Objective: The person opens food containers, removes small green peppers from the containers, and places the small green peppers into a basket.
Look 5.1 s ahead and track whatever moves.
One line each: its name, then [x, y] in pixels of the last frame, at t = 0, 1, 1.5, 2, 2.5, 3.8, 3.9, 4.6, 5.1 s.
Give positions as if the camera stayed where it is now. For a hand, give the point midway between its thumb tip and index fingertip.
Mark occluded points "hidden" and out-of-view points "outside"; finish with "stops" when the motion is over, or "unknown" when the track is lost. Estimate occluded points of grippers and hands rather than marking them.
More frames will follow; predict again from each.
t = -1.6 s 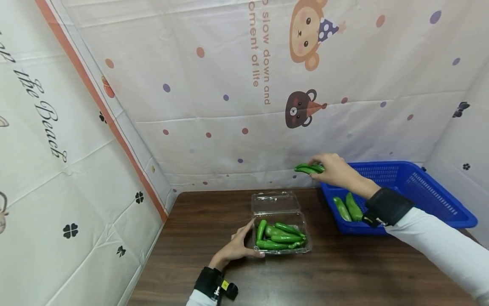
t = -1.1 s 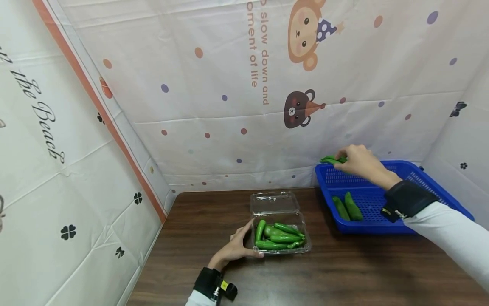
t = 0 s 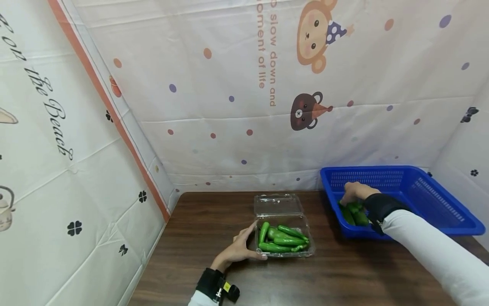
small green pepper: [292, 232] [292, 232] [292, 232] [292, 232] [292, 232] [290, 224] [289, 222] [311, 190] [343, 184]
right hand: [350, 200] [342, 194] [318, 183] [290, 198] [284, 218] [290, 226] [289, 224] [309, 190] [343, 182]

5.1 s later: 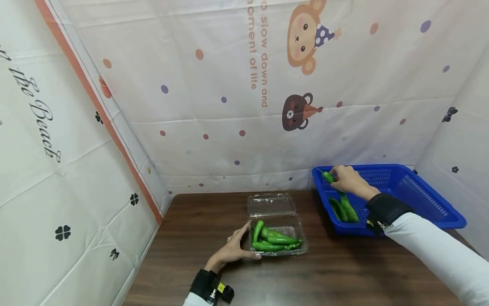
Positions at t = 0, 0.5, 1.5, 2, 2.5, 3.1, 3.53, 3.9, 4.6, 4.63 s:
small green pepper: [334, 183] [337, 193] [343, 211] stops
pair of curved green peppers: [274, 244] [274, 244] [274, 244] [274, 244] [274, 244] [273, 245] [273, 244] [274, 244] [276, 222] [276, 221]

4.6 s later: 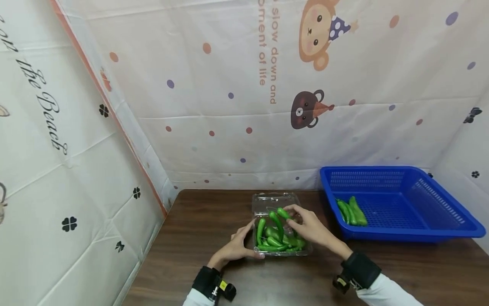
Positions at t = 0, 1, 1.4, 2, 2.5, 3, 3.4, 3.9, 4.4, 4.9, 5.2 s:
pair of curved green peppers: [281, 220] [285, 214] [295, 193] [317, 166] [340, 156] [359, 164] [355, 180] [348, 209] [352, 209] stops
right hand: [286, 219] [292, 206] [301, 185] [324, 156] [346, 142] [360, 150] [352, 176] [344, 204] [345, 201] [308, 198] [282, 215]

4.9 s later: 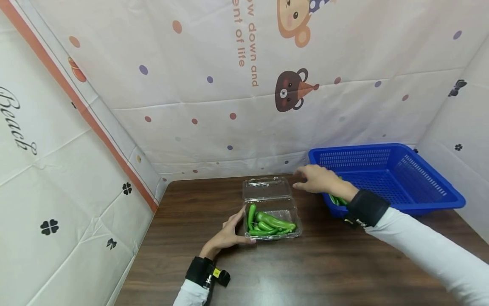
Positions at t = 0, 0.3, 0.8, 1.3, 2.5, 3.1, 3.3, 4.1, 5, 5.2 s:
large thick green pepper: [273, 222] [273, 222] [269, 220] [272, 219] [325, 167] [345, 165] [349, 172] [342, 189] stops
right hand: [296, 183] [271, 201] [268, 222] [270, 221] [321, 161] [346, 160] [349, 166] [343, 184] [314, 166] [300, 164]

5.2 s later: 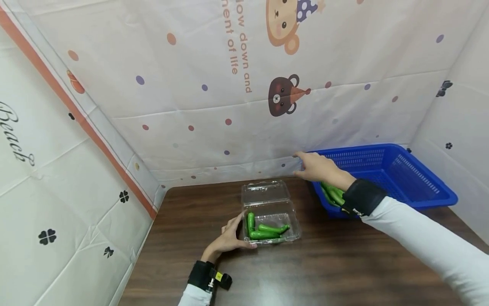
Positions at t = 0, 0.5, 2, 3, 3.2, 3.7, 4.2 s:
pair of slender green peppers: [268, 232] [268, 232] [266, 227] [278, 194] [298, 174] [338, 170] [339, 182]
right hand: [294, 167] [272, 195] [260, 226] [272, 195] [290, 174] [328, 163] [330, 176]

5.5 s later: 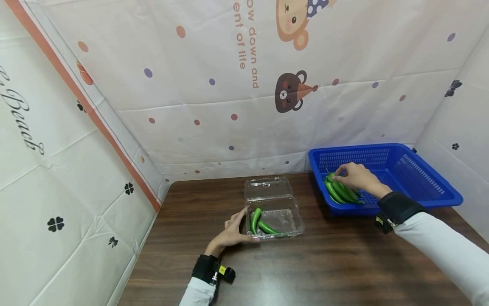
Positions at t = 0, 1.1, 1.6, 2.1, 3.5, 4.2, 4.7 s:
small green pepper: [267, 229] [267, 229] [267, 229] [267, 226] [308, 169] [346, 174] [344, 182]
right hand: [338, 178] [275, 193] [264, 220] [268, 230] [305, 166] [345, 171] [345, 177]

